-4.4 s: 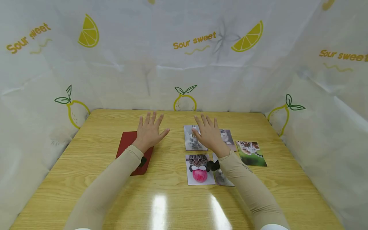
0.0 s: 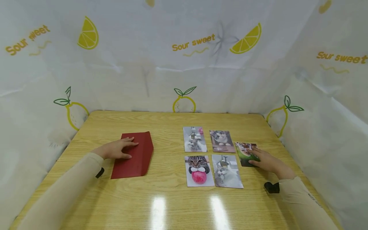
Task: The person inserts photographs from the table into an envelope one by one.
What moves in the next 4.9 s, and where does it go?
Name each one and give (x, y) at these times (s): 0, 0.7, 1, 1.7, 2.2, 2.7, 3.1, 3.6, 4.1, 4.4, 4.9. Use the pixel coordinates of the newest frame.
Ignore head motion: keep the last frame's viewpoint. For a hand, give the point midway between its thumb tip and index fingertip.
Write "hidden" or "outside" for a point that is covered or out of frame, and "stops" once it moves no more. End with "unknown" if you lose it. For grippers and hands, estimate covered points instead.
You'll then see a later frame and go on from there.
red envelope: (133, 155) (143, 154) (151, 154) (161, 154) stops
tiger photo with green background: (249, 155) (249, 155) (249, 155) (249, 155) (249, 155) (249, 155) (249, 155) (248, 154) (249, 154) (251, 153) (254, 138)
left hand: (138, 151) (149, 150) (156, 150) (166, 150) unknown
right hand: (252, 157) (252, 157) (252, 157) (252, 157) (251, 156) (258, 139) (258, 144) (257, 148) (258, 148) (262, 143) (269, 128)

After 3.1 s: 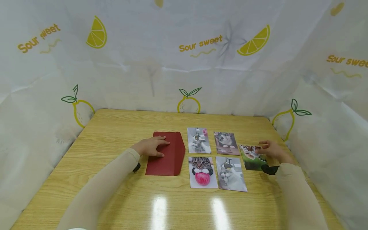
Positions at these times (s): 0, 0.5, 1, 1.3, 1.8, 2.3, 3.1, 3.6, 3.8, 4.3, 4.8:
tiger photo with green background: (254, 157) (254, 157) (255, 157) (256, 156) (260, 140) (241, 129) (190, 149) (185, 155) (185, 156) (184, 158) (184, 160)
right hand: (263, 148) (262, 151) (263, 151) (267, 147) (275, 131) (260, 124) (205, 140) (200, 145) (199, 147) (198, 149) (196, 149)

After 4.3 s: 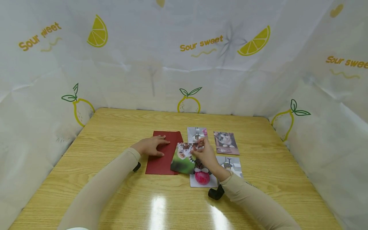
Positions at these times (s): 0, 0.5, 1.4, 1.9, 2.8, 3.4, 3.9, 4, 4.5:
right hand: (198, 148) (196, 149) (195, 149) (194, 147) (193, 146) (191, 146) (189, 147) stops

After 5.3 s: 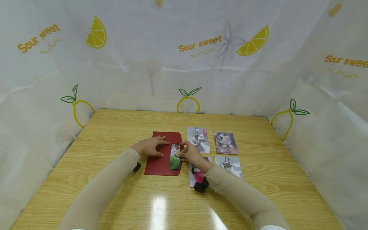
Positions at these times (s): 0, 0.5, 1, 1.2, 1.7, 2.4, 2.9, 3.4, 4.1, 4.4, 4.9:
right hand: (184, 149) (182, 151) (180, 152) (180, 152) (178, 152) (177, 152) (177, 152) (181, 144) (222, 135) (237, 145) (242, 160)

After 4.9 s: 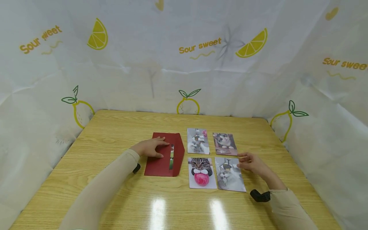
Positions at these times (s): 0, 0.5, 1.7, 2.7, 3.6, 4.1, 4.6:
gray and white cat photo: (230, 174) (230, 175) (232, 169) (217, 151) (194, 153) (188, 152) (186, 152)
right hand: (242, 161) (241, 165) (246, 156) (234, 140) (210, 142) (204, 142) (202, 143)

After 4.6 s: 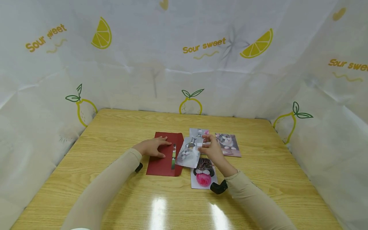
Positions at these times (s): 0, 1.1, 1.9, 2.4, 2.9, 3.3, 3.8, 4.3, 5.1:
gray and white cat photo: (189, 153) (184, 158) (183, 157) (183, 157) (182, 157) (182, 156) stops
right hand: (204, 143) (198, 148) (195, 147) (196, 151) (194, 150) (193, 149) (191, 148) stops

